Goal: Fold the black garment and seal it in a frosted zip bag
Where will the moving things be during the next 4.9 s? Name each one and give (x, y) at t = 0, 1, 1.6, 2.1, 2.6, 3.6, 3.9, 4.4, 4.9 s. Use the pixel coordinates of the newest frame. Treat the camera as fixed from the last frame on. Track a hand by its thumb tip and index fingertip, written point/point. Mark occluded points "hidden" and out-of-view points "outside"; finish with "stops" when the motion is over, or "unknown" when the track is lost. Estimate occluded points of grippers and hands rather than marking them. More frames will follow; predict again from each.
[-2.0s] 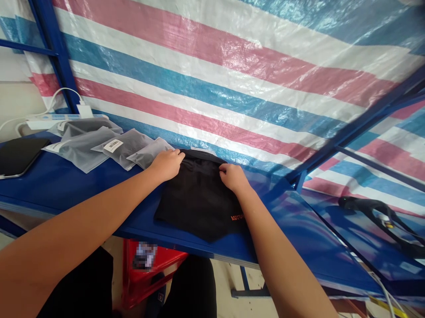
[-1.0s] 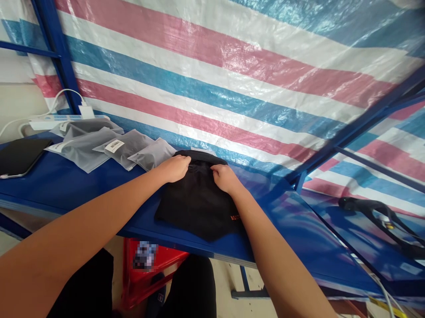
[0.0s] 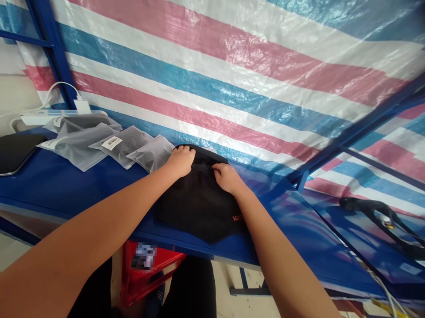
left hand: (187, 161)/(190, 156) (190, 164)/(191, 163) (191, 162)/(190, 163) (182, 155)/(186, 155) (182, 156)/(182, 146) (182, 154)/(181, 149) (181, 157)/(181, 151) stops
right hand: (216, 171)/(210, 168) (215, 171)/(211, 166) (215, 171)/(211, 167) (219, 169)/(215, 164) (227, 166)/(229, 157) (232, 165)/(232, 166) (230, 170)/(230, 173) (230, 180)/(230, 176) (228, 176)/(235, 182)

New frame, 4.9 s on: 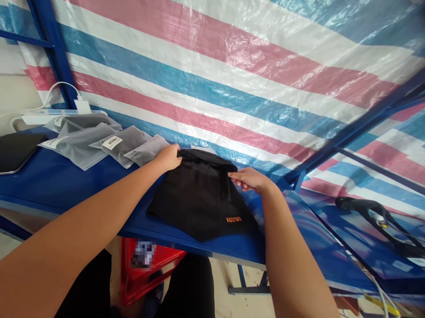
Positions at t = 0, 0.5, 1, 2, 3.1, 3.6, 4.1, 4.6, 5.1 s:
left hand: (182, 158)/(180, 152) (182, 158)/(180, 152) (181, 159)/(181, 152) (181, 159)/(181, 153) (181, 159)/(181, 153) (181, 159)/(181, 153) (181, 158)/(180, 153) (177, 157)/(181, 152) (177, 162)/(179, 162)
right hand: (226, 176)/(233, 182) (227, 180)/(230, 185) (233, 178)/(236, 182) (233, 182)/(235, 182) (233, 182)/(233, 182) (233, 183)/(232, 181) (233, 176)/(232, 178) (231, 172)/(233, 178) (236, 179)/(234, 178)

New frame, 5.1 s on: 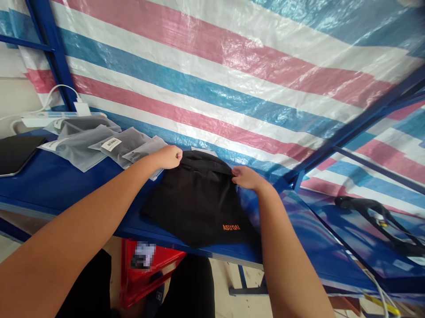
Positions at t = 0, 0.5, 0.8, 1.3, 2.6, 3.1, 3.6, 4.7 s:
black garment with orange logo: (198, 200) (200, 202) (197, 207) (196, 208) (200, 205) (199, 211) stops
left hand: (176, 163)/(179, 162) (182, 153)/(188, 150) (192, 172)/(182, 173) (187, 166)/(192, 157) (186, 148)/(187, 149) (191, 159)/(187, 159) (193, 159)/(188, 155) (192, 160)/(188, 156)
right hand: (235, 180)/(234, 178) (233, 165)/(236, 166) (228, 188)/(231, 186) (216, 168)/(220, 162) (230, 157)/(226, 168) (226, 164)/(223, 173) (223, 164)/(219, 173) (223, 163)/(219, 174)

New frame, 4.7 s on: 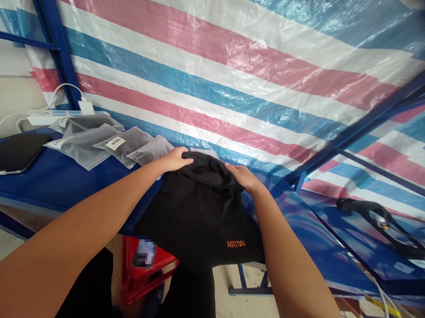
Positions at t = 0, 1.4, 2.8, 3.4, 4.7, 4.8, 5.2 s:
black garment with orange logo: (200, 213) (199, 209) (202, 219) (200, 222) (199, 221) (199, 223) (195, 224)
left hand: (195, 160)/(191, 156) (195, 158)/(193, 156) (215, 183)/(217, 178) (209, 165)/(218, 163) (196, 162)/(202, 159) (198, 163)/(204, 160) (199, 193)/(194, 190)
right hand: (225, 163)/(222, 174) (228, 160)/(225, 165) (227, 167)/(230, 175) (235, 176)/(230, 170) (231, 173)/(237, 170) (233, 179)/(240, 178) (237, 200)/(233, 198)

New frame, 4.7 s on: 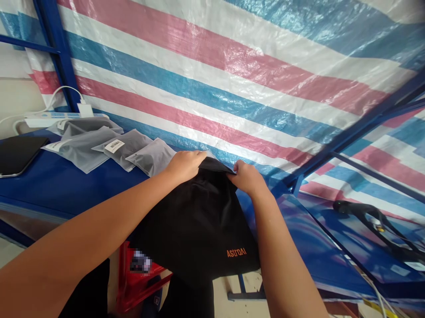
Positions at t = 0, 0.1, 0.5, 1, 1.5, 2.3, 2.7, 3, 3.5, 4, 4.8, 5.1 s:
black garment with orange logo: (198, 224) (198, 227) (194, 228) (194, 228) (198, 221) (196, 220) (195, 223) (194, 224) (194, 224) (193, 224) (212, 160) (206, 195)
left hand: (195, 165)/(201, 163) (197, 166)/(203, 164) (198, 197)/(193, 193) (190, 165)/(184, 165) (200, 153)/(199, 159) (190, 157)/(182, 167) (188, 159)/(185, 162) (199, 174)/(194, 170) (181, 172)/(186, 168) (168, 176)/(177, 172) (206, 114)/(194, 112) (194, 151)/(184, 145)
right hand: (230, 177)/(235, 173) (232, 183)/(238, 181) (236, 203)/(232, 202) (221, 177)/(221, 176) (226, 166)/(223, 170) (234, 179)/(230, 175) (228, 170)/(226, 176) (222, 189)/(227, 185) (231, 183)/(229, 183) (230, 190)/(228, 192) (278, 134)/(272, 137) (232, 160)/(236, 164)

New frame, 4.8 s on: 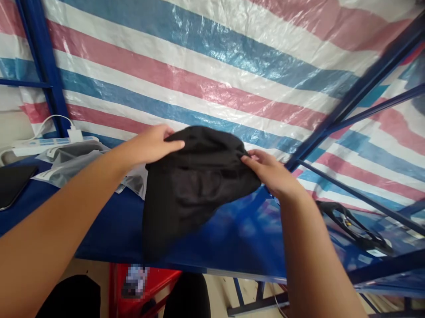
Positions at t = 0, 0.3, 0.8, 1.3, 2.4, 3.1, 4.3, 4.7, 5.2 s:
black garment with orange logo: (193, 181) (193, 210) (195, 215) (195, 229) (218, 213) (205, 194) (204, 214) stops
left hand: (183, 146)/(176, 142) (180, 171)/(171, 165) (165, 224)/(161, 207) (178, 198)/(178, 202) (183, 174)/(181, 177) (178, 170)/(182, 164) (196, 198)/(188, 206) (201, 198)/(198, 189) (202, 191)/(193, 195)
right hand: (241, 158)/(239, 158) (213, 176)/(218, 179) (232, 221)/(235, 228) (241, 235)/(250, 246) (233, 183)/(234, 185) (238, 175)/(239, 174) (210, 221)/(210, 220) (206, 200)/(206, 197) (215, 206)/(219, 206)

